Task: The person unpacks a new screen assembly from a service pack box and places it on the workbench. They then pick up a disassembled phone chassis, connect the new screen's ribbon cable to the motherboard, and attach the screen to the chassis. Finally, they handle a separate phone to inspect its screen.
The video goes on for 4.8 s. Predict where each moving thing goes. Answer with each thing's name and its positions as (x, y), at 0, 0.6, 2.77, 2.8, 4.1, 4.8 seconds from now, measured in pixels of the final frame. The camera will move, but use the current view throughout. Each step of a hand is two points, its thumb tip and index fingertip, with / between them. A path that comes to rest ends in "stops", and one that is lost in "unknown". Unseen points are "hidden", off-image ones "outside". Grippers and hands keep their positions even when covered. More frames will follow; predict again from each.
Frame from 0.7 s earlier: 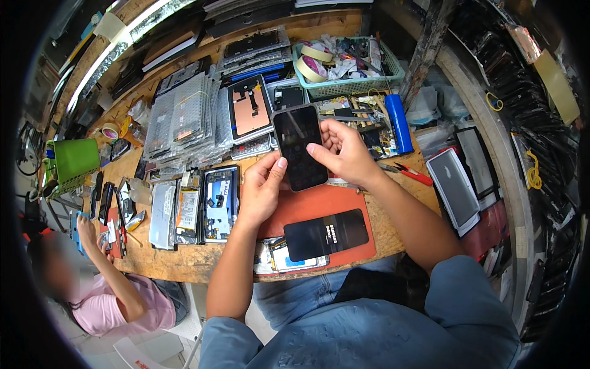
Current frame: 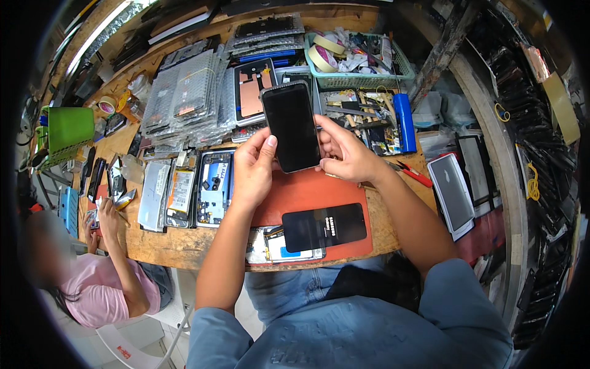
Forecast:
black smartphone with dark screen: (291, 127) (301, 135) (296, 135) (297, 134) (348, 93) (305, 141)
left hand: (273, 134)/(282, 126) (283, 142)/(290, 137) (278, 137)/(285, 131) (279, 138)/(286, 132) (301, 92)/(290, 101) (289, 101)/(289, 93)
right hand: (320, 164)/(308, 115) (320, 140)/(311, 126) (322, 149)/(304, 118) (323, 143)/(302, 119) (362, 95)/(346, 84) (316, 146)/(299, 128)

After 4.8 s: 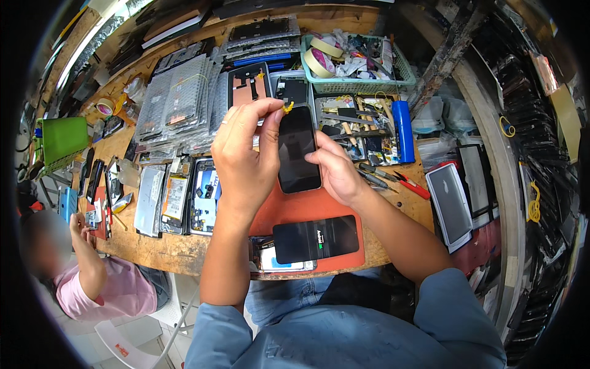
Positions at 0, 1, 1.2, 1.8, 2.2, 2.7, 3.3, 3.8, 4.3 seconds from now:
small yellow pull tab: (289, 108) (281, 106) (282, 105) (274, 105) (269, 102) (263, 105) hidden hidden hidden
left hand: (277, 111)/(277, 103) (270, 111)/(269, 102) (270, 111)/(269, 102) (264, 109)/(264, 105) (261, 107)/(259, 103) (254, 109)/(255, 102) (259, 111)/(261, 110) (264, 113)/(264, 110) (265, 112)/(263, 111)
right hand: (309, 155)/(291, 136) (310, 141)/(291, 137) (312, 142)/(292, 137) (299, 170)/(290, 136) (294, 179)/(291, 133) (300, 177)/(291, 129) (301, 176)/(293, 125) (304, 171)/(294, 129) (305, 171)/(295, 127)

